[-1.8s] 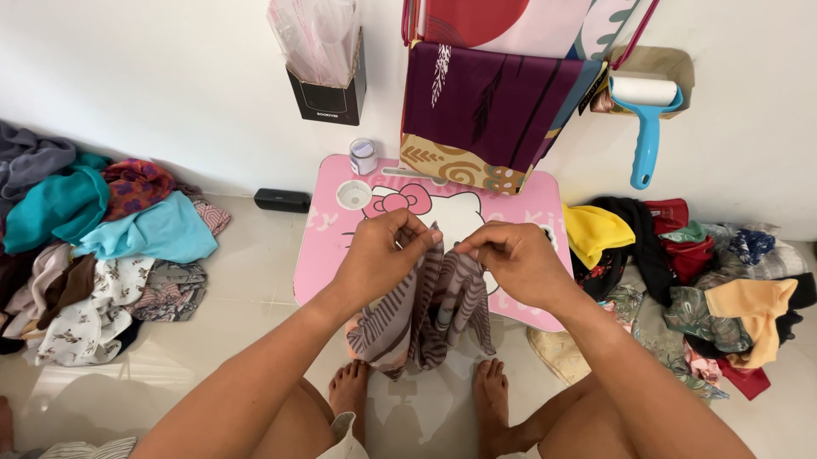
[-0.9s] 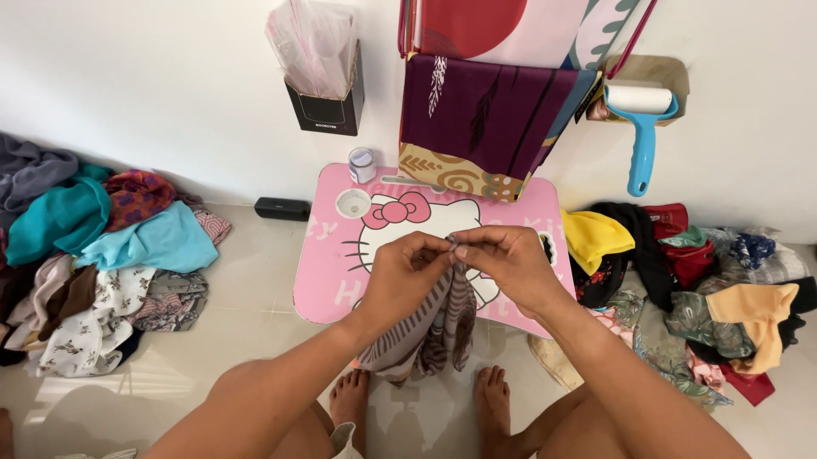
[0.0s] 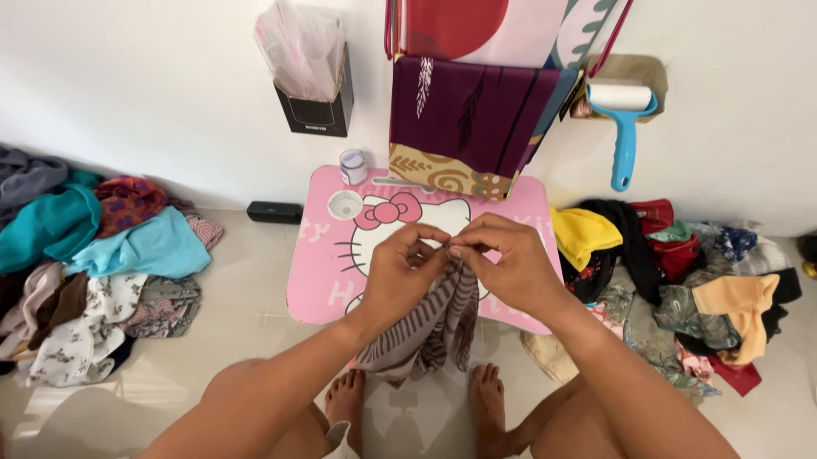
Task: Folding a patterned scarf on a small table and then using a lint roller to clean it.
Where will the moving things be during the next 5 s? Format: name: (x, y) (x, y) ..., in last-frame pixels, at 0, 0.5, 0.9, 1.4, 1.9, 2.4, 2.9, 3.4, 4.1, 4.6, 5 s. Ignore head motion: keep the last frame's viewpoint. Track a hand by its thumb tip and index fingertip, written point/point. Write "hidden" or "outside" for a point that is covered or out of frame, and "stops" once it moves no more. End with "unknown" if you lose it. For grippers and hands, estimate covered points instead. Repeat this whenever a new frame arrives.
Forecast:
mauve patterned scarf with striped border: (428, 321) (427, 322) (425, 326) (443, 328) (465, 320) (424, 306) (437, 298) (484, 306) (442, 302) (447, 303) (445, 310)
left hand: (447, 252)/(446, 240) (450, 254)/(449, 250) (453, 262)/(449, 259) (455, 304)/(437, 308) (405, 316)/(367, 314) (332, 247)/(319, 274) (341, 278)/(335, 285) (327, 299)/(297, 333) (246, 249)/(234, 230) (169, 216)/(164, 205) (227, 234)/(231, 225)
right hand: (456, 248)/(450, 245) (454, 258)/(453, 238) (458, 261)/(453, 256) (503, 271)/(504, 265) (599, 235)/(600, 225) (575, 245)/(569, 238) (570, 214)/(576, 209) (674, 207)/(680, 202) (653, 252)/(646, 249) (753, 290)/(750, 287) (700, 238)/(689, 237)

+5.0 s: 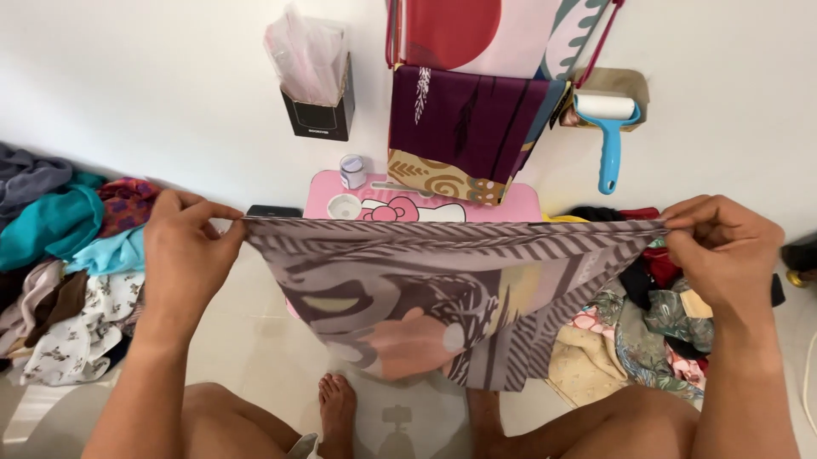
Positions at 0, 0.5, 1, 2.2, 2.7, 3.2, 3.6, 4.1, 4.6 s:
mauve patterned scarf with striped border: (440, 296) (438, 280) (432, 276) (429, 304) (420, 288) (427, 292) (430, 297) (420, 296) (413, 312)
left hand: (233, 223)/(238, 215) (244, 219)/(248, 210) (233, 208)/(236, 200) (166, 243)/(174, 231) (100, 238)/(127, 218) (154, 251)/(152, 214) (163, 239)/(167, 235) (157, 265)/(135, 230) (45, 257)/(43, 268)
right hand: (678, 230)/(668, 229) (661, 215)/(665, 209) (654, 209)/(653, 205) (709, 244)/(710, 235) (720, 228)/(721, 221) (733, 233)/(745, 223) (723, 238)/(734, 226) (733, 242)/(743, 230) (790, 292)/(780, 262)

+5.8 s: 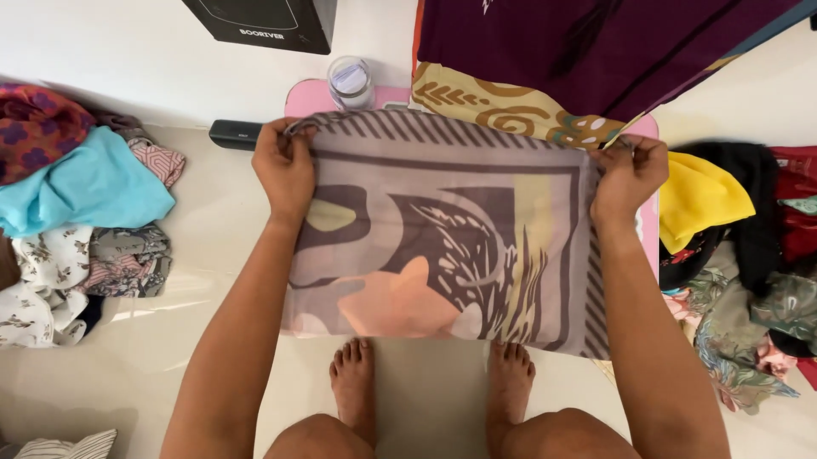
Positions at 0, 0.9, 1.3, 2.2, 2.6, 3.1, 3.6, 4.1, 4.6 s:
mauve patterned scarf with striped border: (444, 236) (444, 247) (437, 254) (442, 298) (442, 299) (443, 290) (443, 307) stops
left hand: (296, 133)/(298, 123) (300, 155)/(299, 130) (288, 154)/(292, 140) (255, 268)/(262, 268) (260, 239)/(267, 231) (270, 231)/(280, 219) (257, 283)/(261, 279) (250, 295)/(258, 285) (270, 302)/(259, 282)
right hand: (618, 146)/(630, 139) (617, 159)/(623, 153) (629, 174)/(636, 173) (628, 292)/(632, 298) (635, 262)/(640, 269) (621, 253)/(622, 255) (641, 298)/(640, 307) (638, 311)/(637, 317) (633, 324)/(633, 333)

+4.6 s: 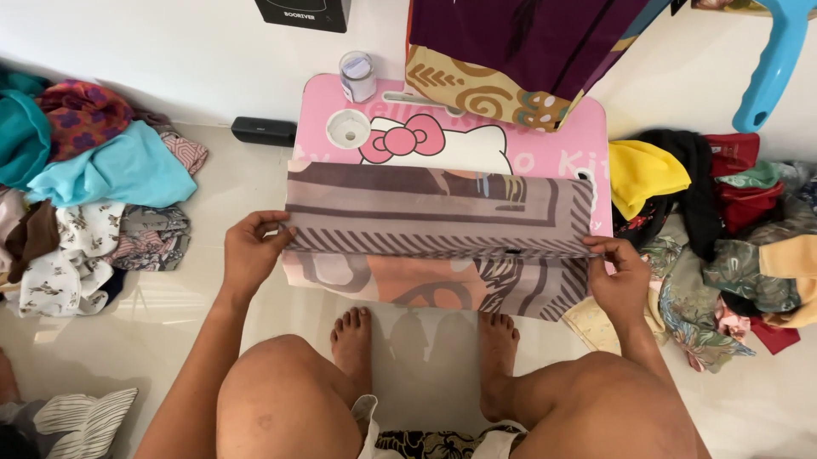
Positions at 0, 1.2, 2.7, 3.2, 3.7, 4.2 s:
mauve patterned scarf with striped border: (437, 240) (441, 234) (434, 240) (435, 233) (440, 212) (437, 216)
left hand: (293, 231)/(283, 216) (278, 211)/(269, 188) (284, 236)/(299, 223) (411, 222)/(412, 182) (429, 184)/(424, 142) (295, 201)/(270, 183)
right hand: (595, 249)/(594, 254) (612, 236)/(616, 239) (588, 271)/(580, 263) (504, 221)/(509, 187) (505, 174)/(516, 137) (556, 192)/(579, 157)

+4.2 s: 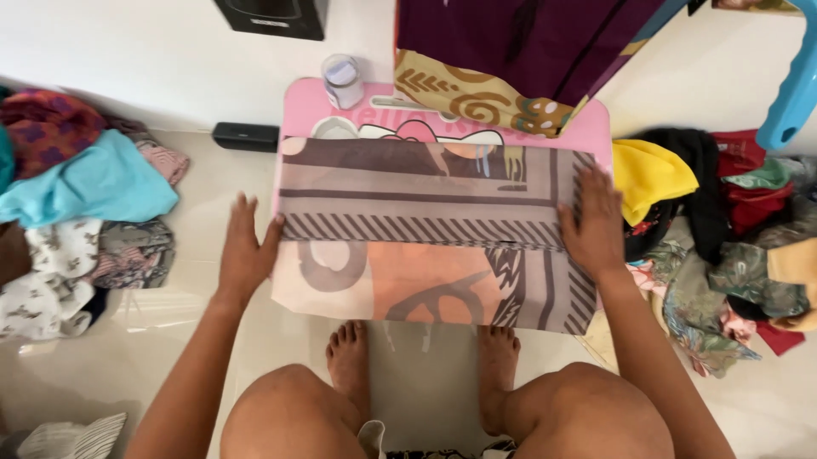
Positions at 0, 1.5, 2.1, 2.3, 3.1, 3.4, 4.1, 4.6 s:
mauve patterned scarf with striped border: (434, 235) (441, 239) (440, 251) (435, 240) stops
left hand: (282, 222)/(254, 201) (297, 322)/(283, 310) (318, 264)/(306, 246) (356, 258)/(352, 233) (356, 242)/(355, 239) (354, 242)/(354, 239) (297, 243)/(298, 237) (289, 242)/(292, 237)
right hand: (559, 206)/(584, 169) (585, 328)/(614, 299) (559, 272)/(565, 259) (524, 248)/(523, 238) (527, 242)/(521, 256) (530, 243)/(524, 254) (566, 251)/(566, 248) (577, 254)/(574, 250)

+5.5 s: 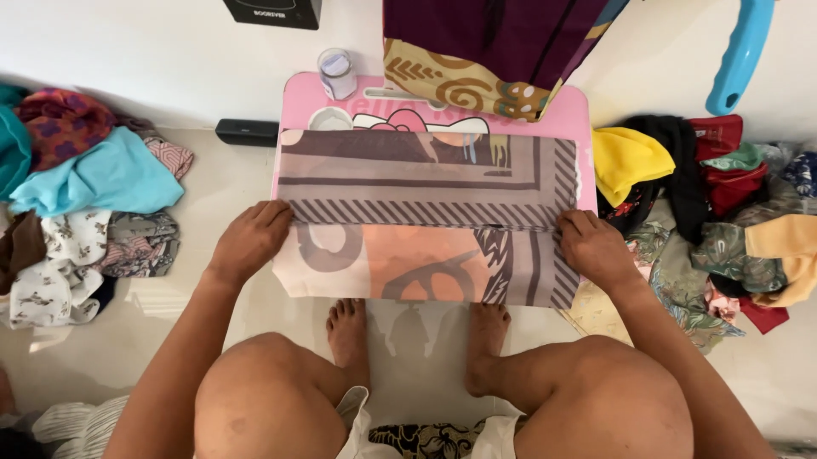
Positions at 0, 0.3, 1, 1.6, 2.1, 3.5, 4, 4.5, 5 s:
left hand: (287, 218)/(290, 213) (286, 213)/(288, 210) (288, 211)/(292, 196) (275, 165)/(285, 160) (284, 196)/(291, 191) (275, 208)/(281, 206) (272, 216)/(277, 211) (416, 185)/(409, 147) (323, 156)/(295, 122)
right hand: (563, 231)/(560, 224) (569, 225)/(565, 221) (570, 216)/(559, 207) (593, 166)/(593, 168) (569, 212)/(562, 205) (565, 221)/(560, 218) (567, 223)/(561, 219) (504, 170)/(509, 144) (507, 163)/(532, 131)

